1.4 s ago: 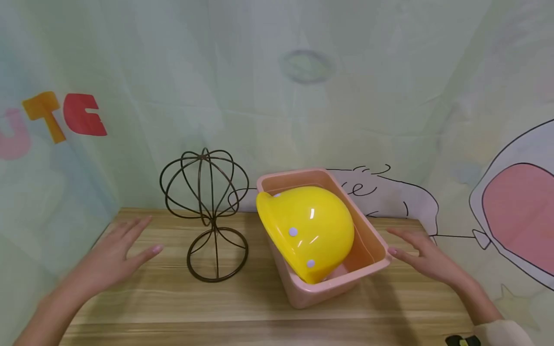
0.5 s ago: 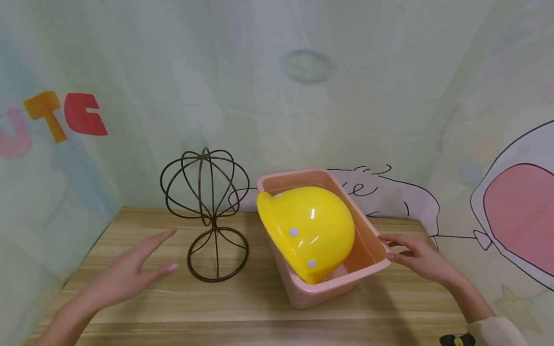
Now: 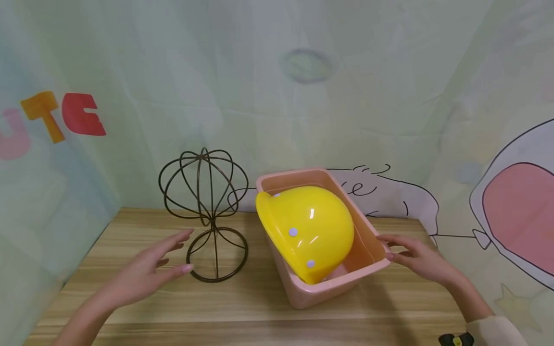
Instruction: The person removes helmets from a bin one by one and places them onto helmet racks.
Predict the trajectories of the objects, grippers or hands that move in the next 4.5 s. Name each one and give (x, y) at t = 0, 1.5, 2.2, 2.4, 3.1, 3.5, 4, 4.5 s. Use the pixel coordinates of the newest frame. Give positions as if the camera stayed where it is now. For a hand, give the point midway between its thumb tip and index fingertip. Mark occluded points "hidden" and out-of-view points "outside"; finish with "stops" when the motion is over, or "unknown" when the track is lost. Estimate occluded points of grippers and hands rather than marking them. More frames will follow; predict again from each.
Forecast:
left hand: (186, 245) (260, 224) (267, 221) stops

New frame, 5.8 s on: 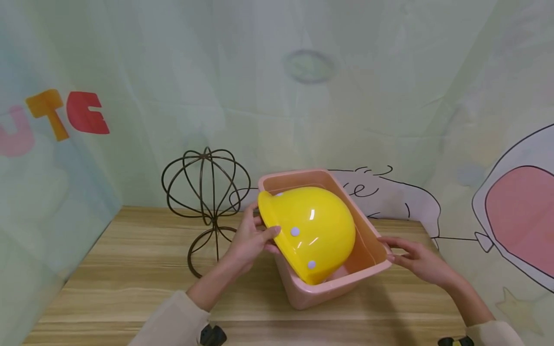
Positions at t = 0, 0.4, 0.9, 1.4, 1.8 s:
yellow hard hat: (311, 232) (313, 226) (311, 218) (306, 203) (296, 183)
left hand: (261, 212) (260, 207) (253, 200) (244, 188) (230, 173)

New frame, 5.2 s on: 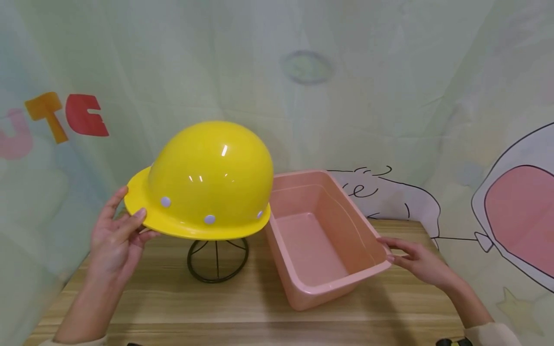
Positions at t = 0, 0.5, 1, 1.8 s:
left hand: (130, 198) (130, 199) (130, 202) (138, 215)

